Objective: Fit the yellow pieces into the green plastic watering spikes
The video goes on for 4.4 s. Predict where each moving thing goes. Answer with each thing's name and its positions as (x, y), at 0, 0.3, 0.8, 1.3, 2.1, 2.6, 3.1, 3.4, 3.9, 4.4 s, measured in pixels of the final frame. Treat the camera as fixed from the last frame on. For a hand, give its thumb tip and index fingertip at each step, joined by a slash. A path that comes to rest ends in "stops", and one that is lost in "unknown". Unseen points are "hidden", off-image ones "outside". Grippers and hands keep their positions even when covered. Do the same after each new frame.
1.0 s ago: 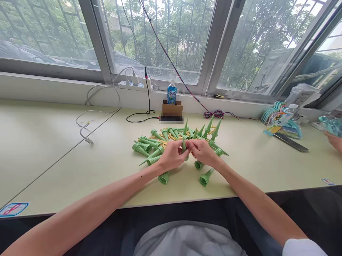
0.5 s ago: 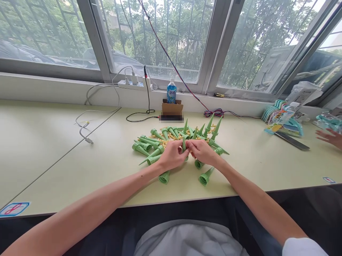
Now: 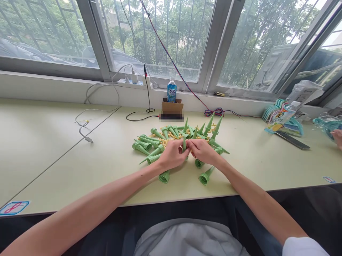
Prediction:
green plastic watering spike: (184, 146) (185, 145) (185, 145) (185, 145) (182, 142) (181, 142) (182, 142) (180, 141) stops
left hand: (191, 149)/(181, 153) (190, 150)/(182, 153) (190, 150)/(183, 154) (190, 148)/(184, 153) (189, 142)/(186, 146) (189, 142)/(185, 146) (189, 143)/(185, 147) (188, 141)/(185, 145) stops
right hand: (188, 142)/(193, 152) (187, 142)/(193, 152) (188, 142)/(193, 153) (188, 141)/(193, 151) (188, 137)/(191, 144) (188, 136)/(192, 146) (187, 137)/(193, 148) (187, 138)/(189, 144) stops

